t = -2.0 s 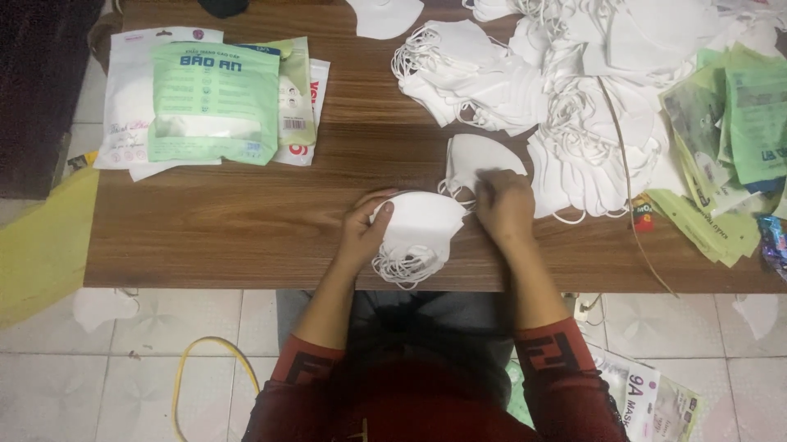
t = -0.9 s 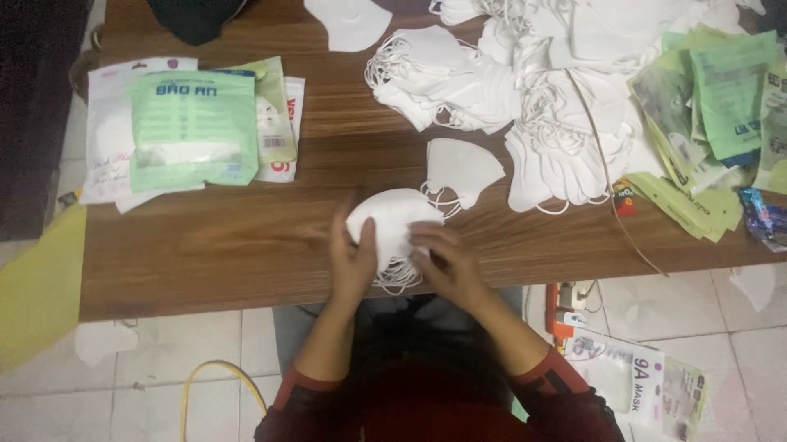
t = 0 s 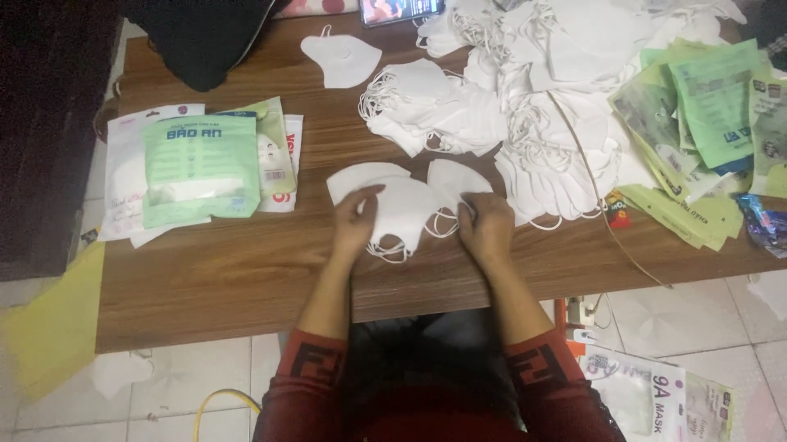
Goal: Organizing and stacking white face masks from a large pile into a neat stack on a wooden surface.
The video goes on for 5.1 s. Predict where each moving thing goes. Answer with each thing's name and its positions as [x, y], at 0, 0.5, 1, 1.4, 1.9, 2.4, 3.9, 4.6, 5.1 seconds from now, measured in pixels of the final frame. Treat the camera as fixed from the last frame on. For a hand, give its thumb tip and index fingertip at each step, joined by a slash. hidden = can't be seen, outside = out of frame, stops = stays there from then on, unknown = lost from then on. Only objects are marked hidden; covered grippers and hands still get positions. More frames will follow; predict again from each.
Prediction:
stack of white masks: [401, 215] [416, 223] [420, 227] [414, 226] [415, 219] [413, 218] [417, 228] [406, 240] [410, 243]
thin stack of white masks: [455, 185] [477, 177] hidden hidden hidden hidden hidden hidden hidden
stack of white masks: [360, 182] [360, 182] [360, 182] [360, 182] [360, 182] [360, 182] [360, 182] [331, 170] [345, 166]
left hand: [373, 199]/[381, 189] [395, 207]/[404, 194] [394, 202]/[394, 201] [387, 197]/[396, 206] [376, 193]/[389, 204] [368, 189]/[385, 201] [399, 206]/[399, 201] [402, 209]/[405, 203] [401, 218]/[404, 218]
right hand: [463, 205]/[463, 196] [485, 196]/[486, 192] [447, 209]/[460, 197] [445, 208]/[449, 207] [451, 206]/[457, 204] [454, 204]/[459, 209] [451, 203]/[458, 196] [326, 177]/[334, 131] [338, 179]/[350, 156]

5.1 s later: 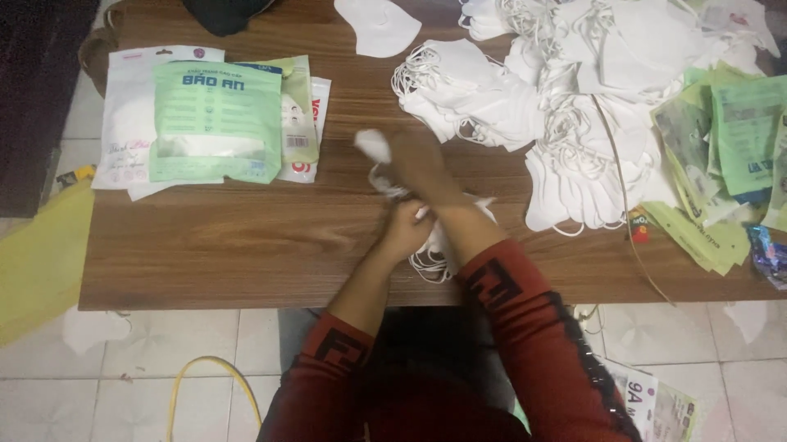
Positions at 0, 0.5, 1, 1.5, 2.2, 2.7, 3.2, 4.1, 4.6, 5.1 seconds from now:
stack of white masks: [439, 239] [453, 222] [452, 221] [433, 212] [423, 206] [427, 207] stops
stack of white masks: [379, 152] [523, 141] [505, 159] [509, 164] [511, 158] stops
white face mask: hidden hidden hidden hidden hidden hidden hidden [526, 158] [441, 201] hidden
left hand: [433, 212]/[435, 213] [435, 201]/[436, 194] [434, 201]/[434, 193] [410, 191]/[410, 185] [389, 174]/[403, 182] [400, 178]/[409, 181] [399, 177]/[404, 176] [399, 179]/[403, 177] [400, 179]/[409, 181] [405, 181]/[410, 181]
right hand: [373, 165]/[386, 142] [508, 162]/[548, 107] [521, 180]/[538, 157] [530, 175]/[544, 164] [450, 185]/[457, 177] [449, 184]/[455, 177] [496, 166]/[496, 163] [544, 164]/[557, 159] [448, 198]/[461, 190] [441, 196]/[455, 182]

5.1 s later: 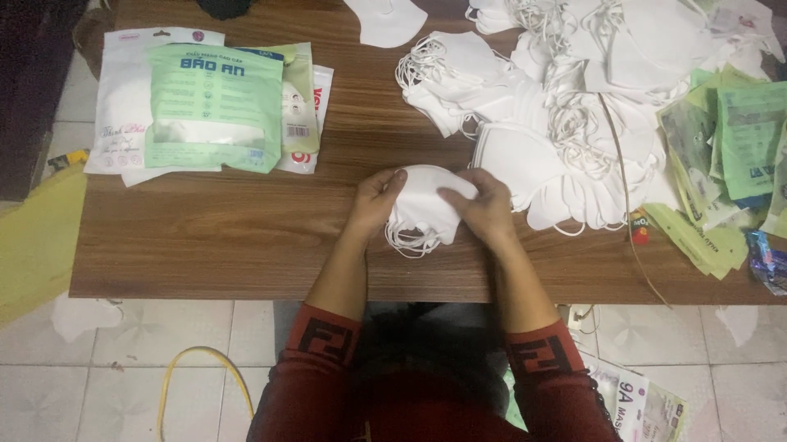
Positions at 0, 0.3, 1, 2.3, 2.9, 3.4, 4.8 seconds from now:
white face mask: hidden hidden hidden [438, 199] [458, 211] [433, 199] hidden
right hand: [439, 194]/[453, 180] [506, 166]/[538, 141] [508, 175]/[539, 154] [439, 187]/[453, 169] [476, 200]/[482, 184] [439, 198]/[448, 184] [502, 176]/[526, 160]

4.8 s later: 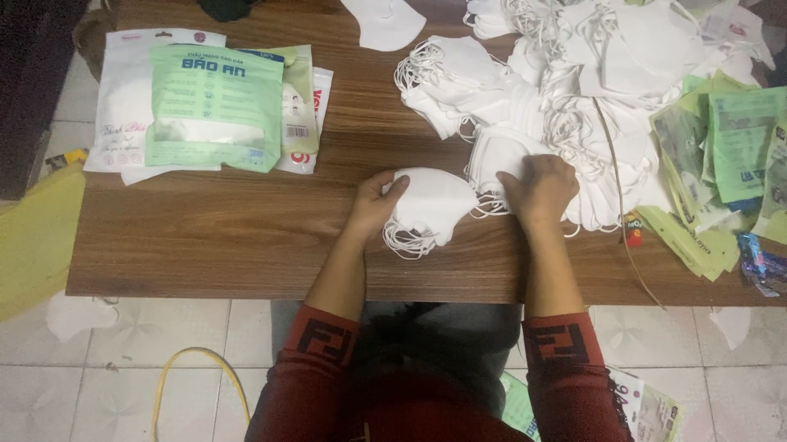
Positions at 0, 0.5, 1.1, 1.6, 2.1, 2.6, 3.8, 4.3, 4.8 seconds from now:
white face mask: [507, 157] [493, 173] [432, 205] hidden hidden hidden hidden hidden hidden
white face mask: hidden hidden hidden hidden hidden hidden [499, 159] [506, 166] [431, 206]
left hand: [403, 182]/[405, 178] [408, 180]/[406, 156] [410, 184]/[413, 184] stops
right hand: [500, 179]/[524, 164] [519, 167]/[539, 159] [448, 188]/[456, 177] [507, 176]/[539, 148] [508, 175]/[534, 158] [554, 158]/[562, 156] [500, 179]/[531, 155] [543, 158]/[549, 156] [448, 192]/[454, 189]

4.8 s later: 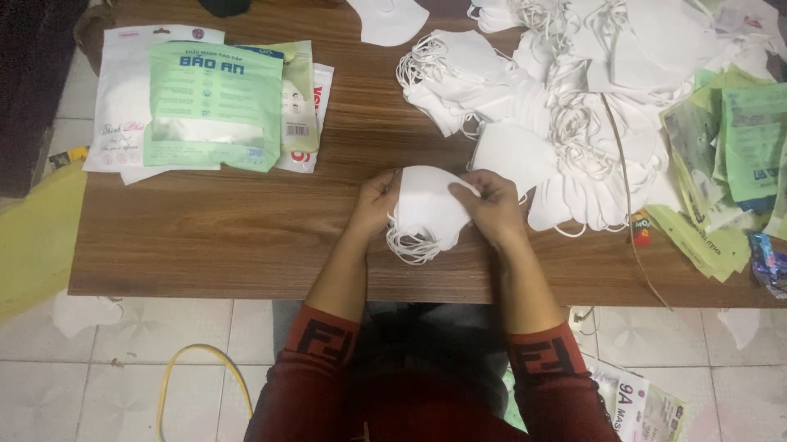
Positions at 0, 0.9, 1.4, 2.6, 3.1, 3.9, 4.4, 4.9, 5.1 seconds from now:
stack of white masks: [513, 156] [513, 156] [513, 156] [513, 156] [513, 156] [513, 156] [513, 156] [489, 155] [495, 157]
white face mask: hidden hidden [505, 154] [521, 160] [440, 202] [474, 178] [439, 198] hidden hidden
right hand: [452, 187]/[458, 183] [512, 172]/[538, 147] [512, 173]/[538, 155] [533, 165]/[554, 157] [456, 195]/[463, 187] [498, 179]/[502, 174] [456, 188]/[462, 184] [500, 166]/[522, 148] [498, 173]/[538, 142]

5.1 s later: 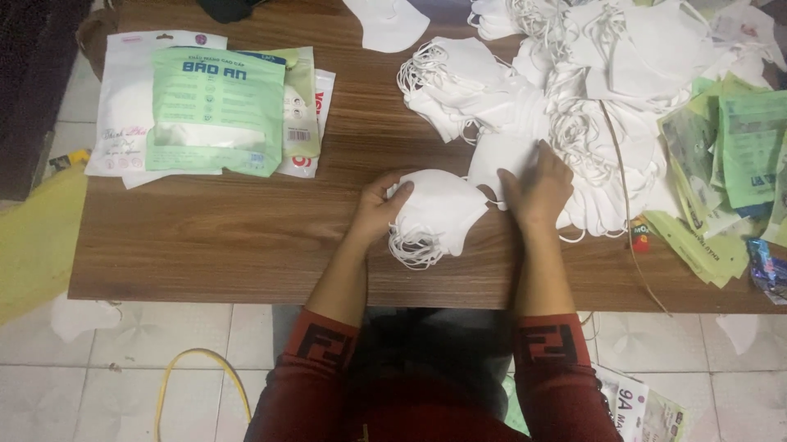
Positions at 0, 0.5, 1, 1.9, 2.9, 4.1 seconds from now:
stack of white masks: [435, 214] [433, 213] [434, 216] [434, 194] [434, 194] [413, 210]
stack of white masks: [498, 160] [499, 171] [526, 209] hidden hidden hidden
thin stack of white masks: hidden hidden hidden [449, 236] [392, 225] [356, 204]
left hand: [410, 186]/[413, 178] [408, 187]/[409, 180] [415, 188]/[418, 185] [406, 211]/[421, 217] [356, 202]/[362, 200] [333, 201]/[325, 180]
right hand: [500, 175]/[541, 144] [520, 177]/[537, 166] [556, 214]/[568, 206] [480, 222]/[484, 210] [432, 217]/[435, 209] [408, 227]/[432, 177]

